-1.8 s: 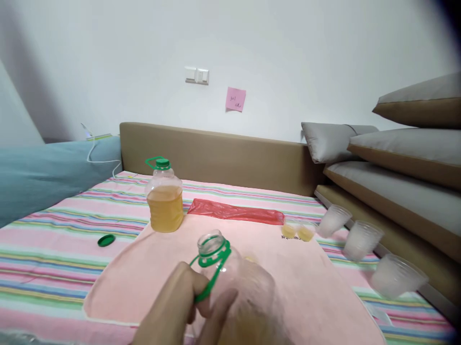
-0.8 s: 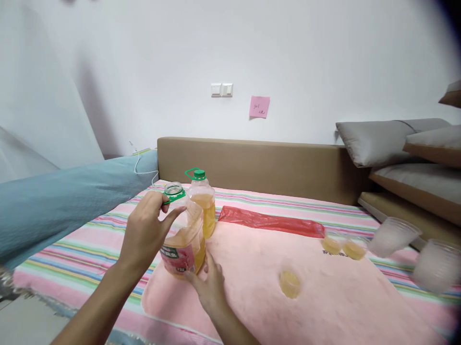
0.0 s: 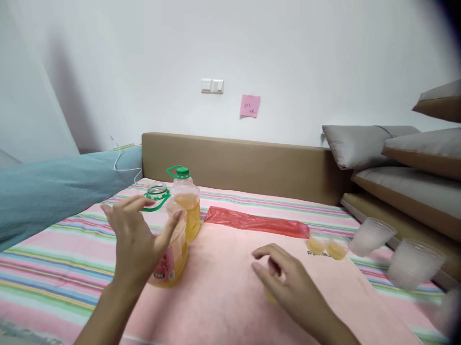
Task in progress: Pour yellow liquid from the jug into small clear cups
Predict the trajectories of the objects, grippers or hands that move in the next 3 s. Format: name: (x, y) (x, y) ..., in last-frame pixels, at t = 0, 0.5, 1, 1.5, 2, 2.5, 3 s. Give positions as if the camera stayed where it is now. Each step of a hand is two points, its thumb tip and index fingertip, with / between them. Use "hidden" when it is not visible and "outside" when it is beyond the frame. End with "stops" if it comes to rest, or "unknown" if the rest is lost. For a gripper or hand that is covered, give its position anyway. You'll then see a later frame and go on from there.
small clear cup of yellow liquid: (271, 293) (271, 293) (279, 276) (280, 275) (302, 246) (296, 232) (298, 233)
left hand: (178, 214)/(162, 205) (235, 246)/(239, 255) (248, 252)/(249, 263) (248, 253)/(248, 264) (249, 253)/(249, 264) (250, 255)/(250, 266) (251, 256)/(250, 268)
right hand: (258, 263)/(254, 261) (298, 262)/(306, 275) (280, 286)/(283, 264) (284, 275)/(286, 271) (305, 245)/(316, 242) (296, 230)/(306, 226) (299, 235)/(306, 226)

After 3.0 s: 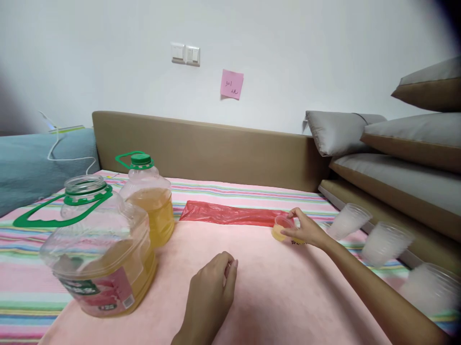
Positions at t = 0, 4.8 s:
stack of clear plastic cups: (428, 289) (339, 268)
right hand: (284, 228)/(290, 218) (338, 279)/(371, 256)

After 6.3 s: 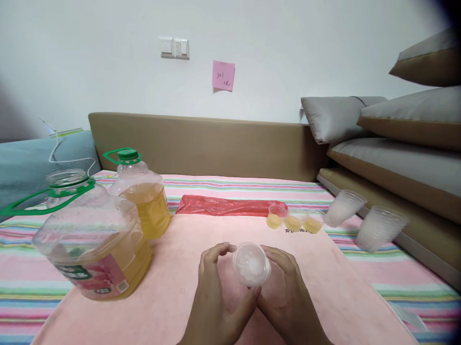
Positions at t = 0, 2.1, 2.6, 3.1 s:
stack of clear plastic cups: (251, 265) hidden (427, 269) (437, 280)
left hand: (250, 282)/(228, 248) (241, 287)/(237, 254) (239, 289)/(234, 254) (226, 252)/(225, 255)

